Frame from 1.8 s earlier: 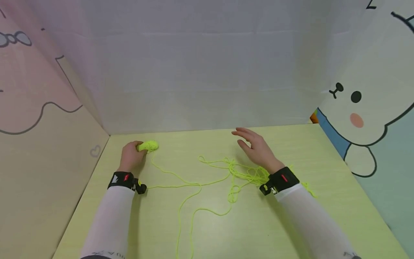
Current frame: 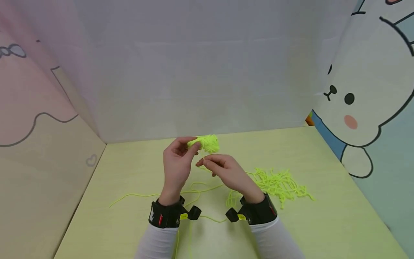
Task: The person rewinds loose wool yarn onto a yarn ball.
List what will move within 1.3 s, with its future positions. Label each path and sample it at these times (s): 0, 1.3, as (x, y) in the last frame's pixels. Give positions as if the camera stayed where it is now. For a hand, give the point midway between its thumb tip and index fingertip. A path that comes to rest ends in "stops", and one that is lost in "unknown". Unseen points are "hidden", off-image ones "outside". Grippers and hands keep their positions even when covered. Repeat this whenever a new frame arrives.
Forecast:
neon yellow yarn ball: (206, 144) (206, 167)
left hand: (197, 142) (203, 164)
right hand: (201, 164) (210, 156)

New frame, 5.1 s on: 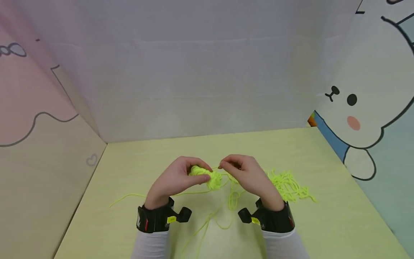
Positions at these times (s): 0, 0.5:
neon yellow yarn ball: (208, 177) (201, 162)
left hand: (210, 175) (201, 161)
right hand: (219, 166) (212, 173)

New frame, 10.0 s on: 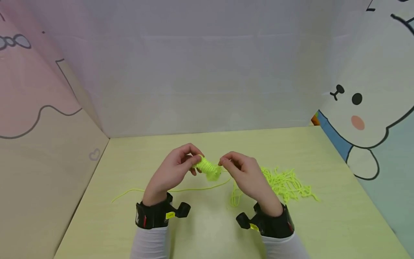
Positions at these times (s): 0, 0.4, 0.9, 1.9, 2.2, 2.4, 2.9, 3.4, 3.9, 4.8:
neon yellow yarn ball: (209, 168) (205, 158) (212, 157) (210, 172) (214, 173) (211, 166) (209, 156) (218, 155) (204, 148) (209, 172)
left hand: (201, 159) (198, 149) (208, 155) (208, 169) (212, 174) (213, 166) (207, 149) (214, 157) (203, 147) (206, 172)
right hand: (218, 163) (206, 172) (209, 176) (215, 173) (221, 166) (218, 165) (210, 175) (213, 172) (204, 175) (218, 165)

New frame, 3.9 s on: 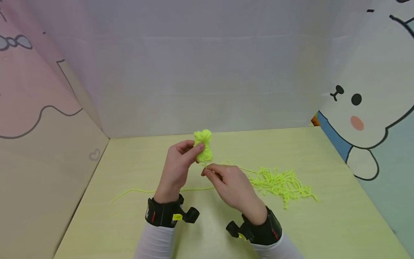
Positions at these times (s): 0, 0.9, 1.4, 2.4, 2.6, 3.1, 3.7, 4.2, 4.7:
neon yellow yarn ball: (204, 147) (208, 171) (207, 164) (212, 153) (213, 154) (205, 155) (208, 152) (208, 153) (215, 173)
left hand: (203, 146) (206, 171) (205, 165) (210, 147) (216, 148) (206, 143) (211, 150) (207, 151) (217, 171)
right hand: (203, 174) (218, 164) (221, 161) (211, 175) (213, 175) (209, 173) (212, 170) (209, 171) (221, 163)

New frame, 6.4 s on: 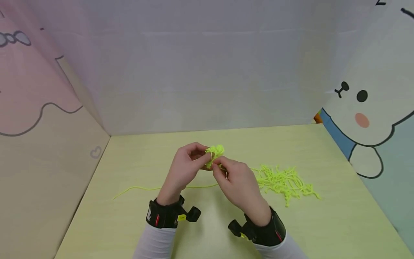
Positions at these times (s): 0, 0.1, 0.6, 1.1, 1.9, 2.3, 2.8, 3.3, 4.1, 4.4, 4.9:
neon yellow yarn ball: (214, 155) (215, 155) (212, 151) (208, 160) (215, 168) (210, 164) (216, 156) (218, 156) (206, 150) (209, 158) (214, 176)
left hand: (212, 153) (212, 153) (211, 148) (207, 154) (215, 166) (210, 161) (214, 158) (214, 162) (200, 151) (203, 159) (205, 176)
right hand: (212, 168) (212, 167) (211, 169) (213, 171) (223, 159) (211, 169) (216, 169) (218, 167) (208, 174) (211, 174) (220, 163)

